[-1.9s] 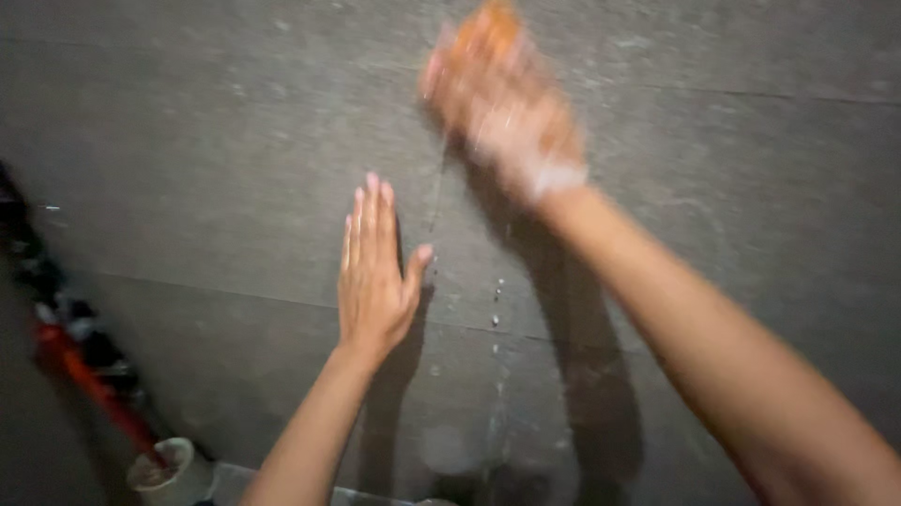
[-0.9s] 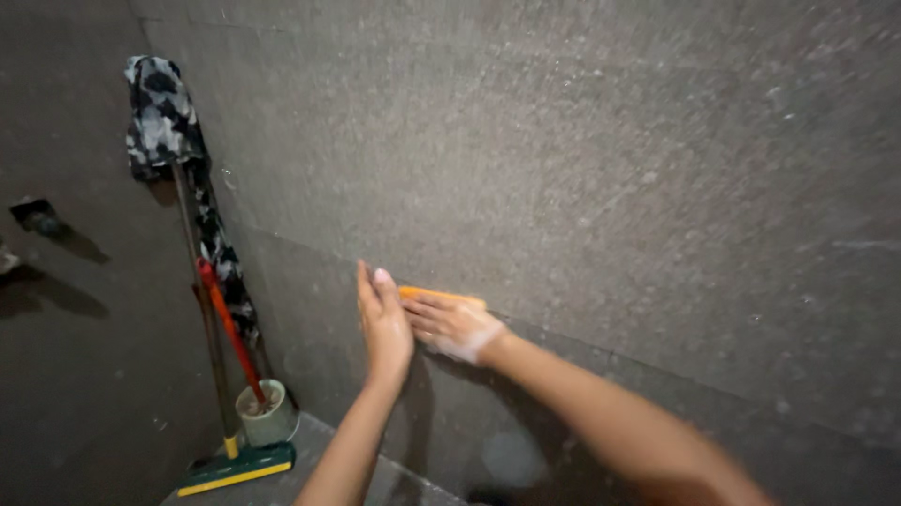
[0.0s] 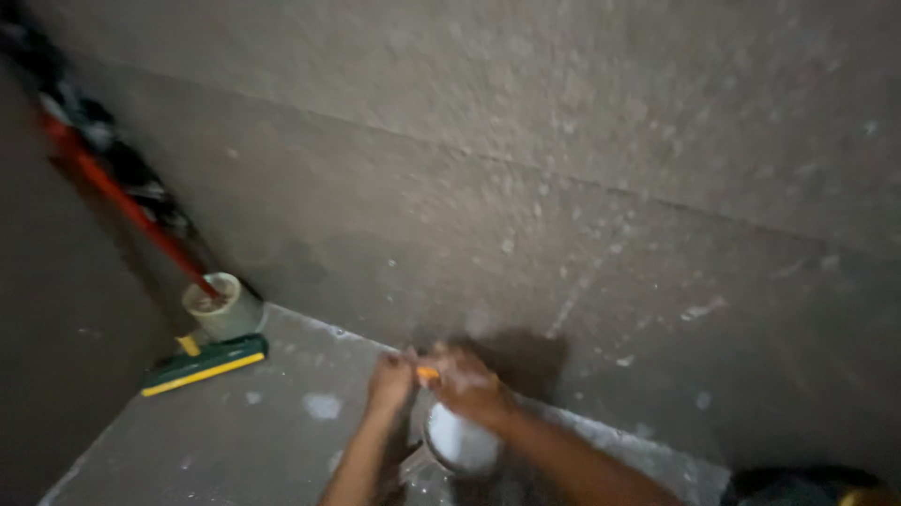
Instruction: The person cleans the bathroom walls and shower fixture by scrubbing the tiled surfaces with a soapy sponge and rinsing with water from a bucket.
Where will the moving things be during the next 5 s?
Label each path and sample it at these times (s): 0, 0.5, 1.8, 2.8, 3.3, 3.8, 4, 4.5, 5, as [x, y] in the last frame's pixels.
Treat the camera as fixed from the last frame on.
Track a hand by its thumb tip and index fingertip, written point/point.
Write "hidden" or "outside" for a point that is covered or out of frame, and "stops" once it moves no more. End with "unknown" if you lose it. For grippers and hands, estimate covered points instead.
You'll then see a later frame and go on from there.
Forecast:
orange sponge: [428, 374] hidden outside outside [203, 69] [218, 103] [216, 105] [211, 107] [171, 59]
left hand: [408, 351]/[403, 363] [459, 451]/[449, 420] outside outside [210, 58]/[134, 31] [238, 104]/[175, 82] [428, 124]/[402, 65] [220, 96]/[163, 87] [203, 68]/[135, 38]
right hand: [431, 380]/[423, 362] [455, 436]/[460, 420] outside outside outside outside [319, 33]/outside [333, 53]/outside outside

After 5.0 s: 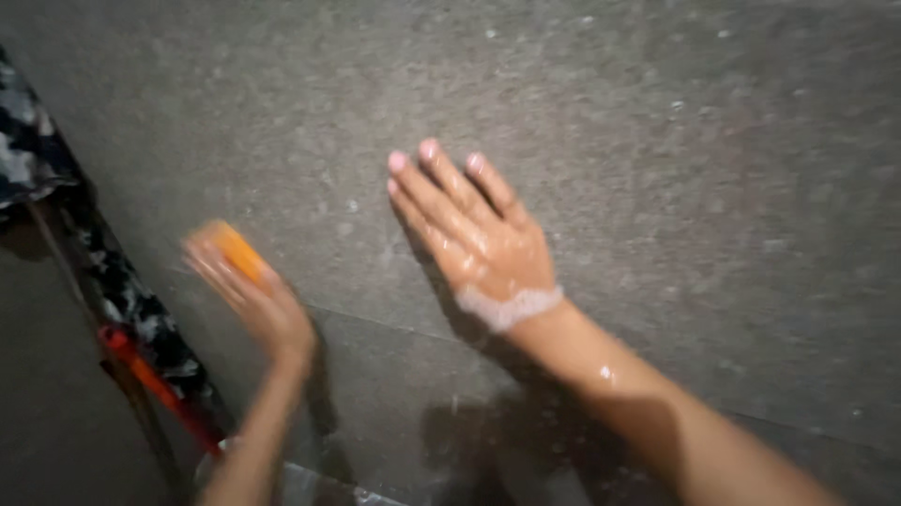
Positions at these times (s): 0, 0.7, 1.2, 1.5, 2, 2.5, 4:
orange sponge: [237, 256] [721, 325] [418, 331] [419, 196] [565, 343] [559, 336] [527, 360]
left hand: [264, 261]/[207, 242] [643, 378]/[680, 340] [388, 401]/[351, 358] [412, 393]/[371, 359] [432, 429]/[389, 386] [431, 426]/[388, 375] [396, 430]/[369, 393]
right hand: [439, 216]/[395, 176] [680, 362]/[744, 305] [414, 379]/[386, 361] [411, 245]/[356, 213] [554, 398]/[517, 363] [549, 381]/[509, 358] [506, 400]/[492, 373]

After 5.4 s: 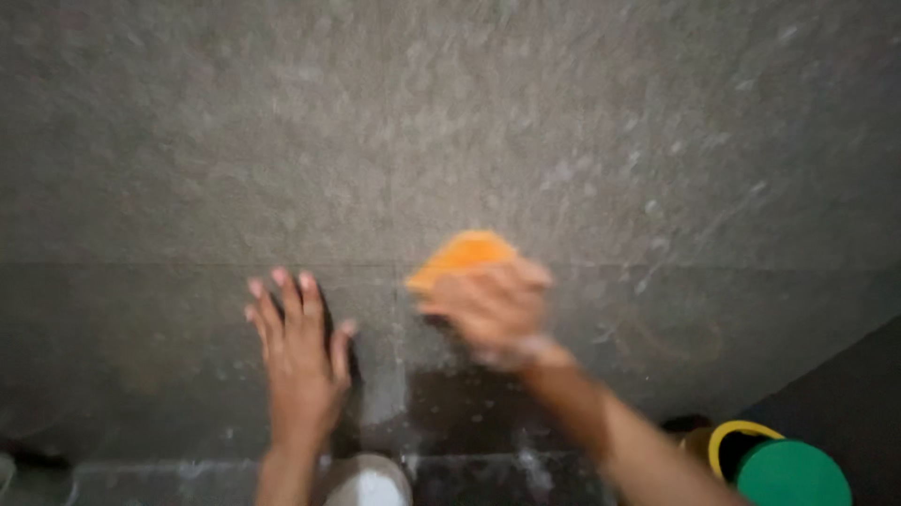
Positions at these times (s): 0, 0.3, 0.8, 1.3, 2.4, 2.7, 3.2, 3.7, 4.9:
orange sponge: [462, 261] [324, 448] [370, 347] [448, 175] outside outside outside outside [409, 89]
left hand: [346, 327]/[306, 276] [291, 355]/[263, 301] [343, 361]/[295, 313] [377, 217]/[336, 168] [714, 59]/outside [796, 30]/outside outside outside [333, 340]/[288, 293]
right hand: [431, 314]/[447, 292] [331, 500]/[317, 504] [322, 505]/[304, 497] [440, 221]/[427, 177] outside outside outside outside [418, 142]/[364, 111]

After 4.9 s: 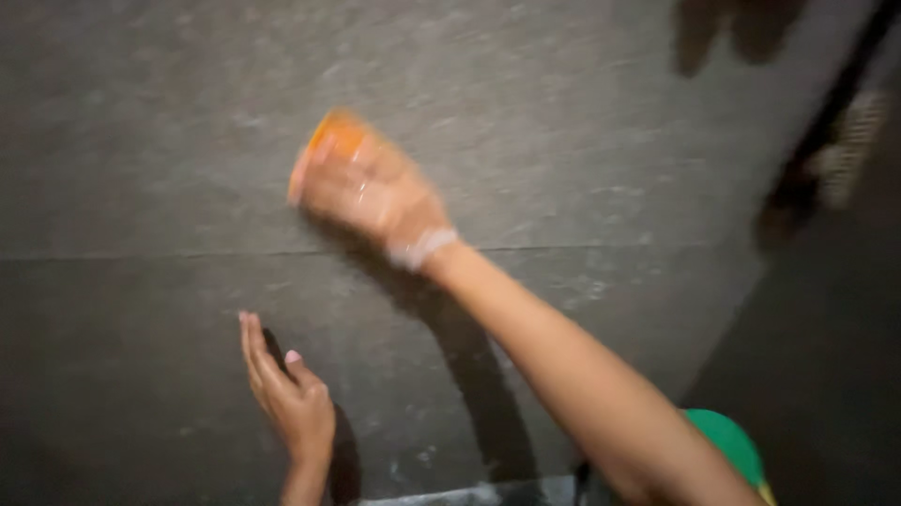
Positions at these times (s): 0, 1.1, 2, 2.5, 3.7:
orange sponge: [338, 152] outside [426, 373] [440, 357] [605, 372]
left hand: [292, 356]/[251, 318] outside [357, 388]/[325, 359] [398, 365]/[360, 333] [502, 376]/[490, 331]
right hand: [349, 189]/[305, 169] outside [429, 388]/[392, 386] [437, 375]/[404, 364] [595, 375]/[622, 362]

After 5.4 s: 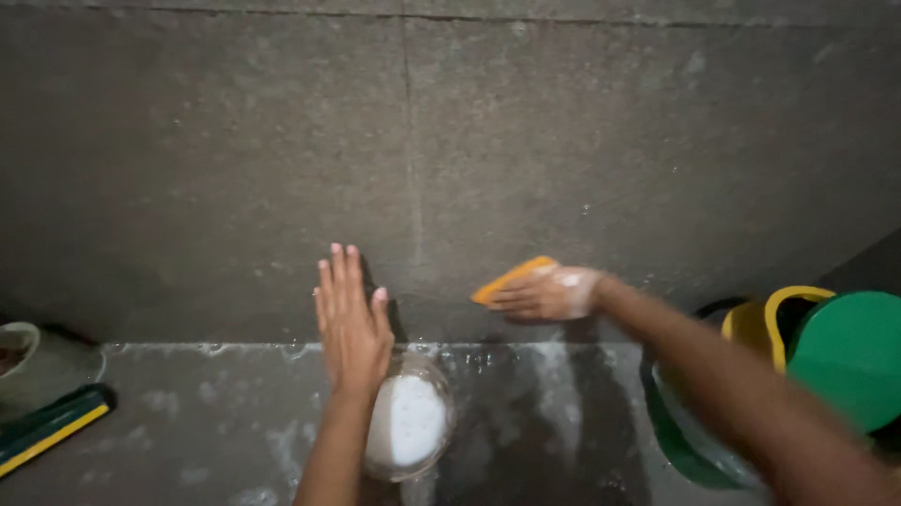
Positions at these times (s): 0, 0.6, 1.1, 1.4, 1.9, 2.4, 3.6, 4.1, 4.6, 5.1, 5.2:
orange sponge: [514, 280] [431, 295] [399, 309] [566, 309] [484, 372] [390, 445] [284, 111] outside outside outside outside
left hand: [377, 286]/[343, 245] [354, 317]/[321, 279] [380, 339]/[354, 303] [408, 322]/[387, 282] [340, 334]/[316, 311] [297, 369]/[274, 365] [246, 273]/[269, 280] [218, 322]/[242, 310] [112, 346]/[149, 323] [67, 406]/[108, 380] [63, 424]/[108, 401]
right hand: [511, 270]/[476, 285] [437, 333]/[417, 317] [402, 353]/[398, 341] [540, 331]/[516, 328] [390, 371]/[380, 364] [384, 442]/[363, 423] [333, 176]/[274, 159] [186, 86]/[96, 57] [59, 98]/outside outside outside

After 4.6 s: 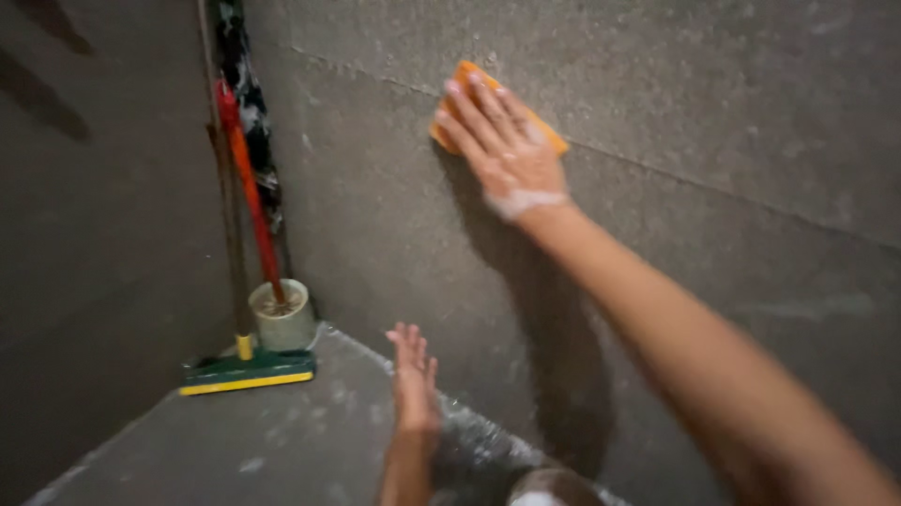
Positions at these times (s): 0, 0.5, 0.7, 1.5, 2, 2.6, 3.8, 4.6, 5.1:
orange sponge: [493, 112] [371, 88] [381, 47] [390, 281] [428, 277] [428, 270] [363, 271] [453, 329] [575, 405]
left hand: [390, 335]/[402, 324] [336, 357]/[350, 347] [322, 366]/[337, 360] [308, 375]/[328, 364] [360, 356]/[375, 347] [340, 364]/[366, 355] [334, 400]/[350, 384] [381, 369]/[392, 362] [439, 371]/[426, 367]
right hand: [483, 167]/[455, 127] [387, 203]/[355, 177] [338, 102]/[310, 59] [390, 309]/[368, 293] [427, 322]/[403, 298] [431, 313]/[412, 293] [368, 316]/[358, 303] [454, 372]/[442, 362] [561, 445]/[546, 431]

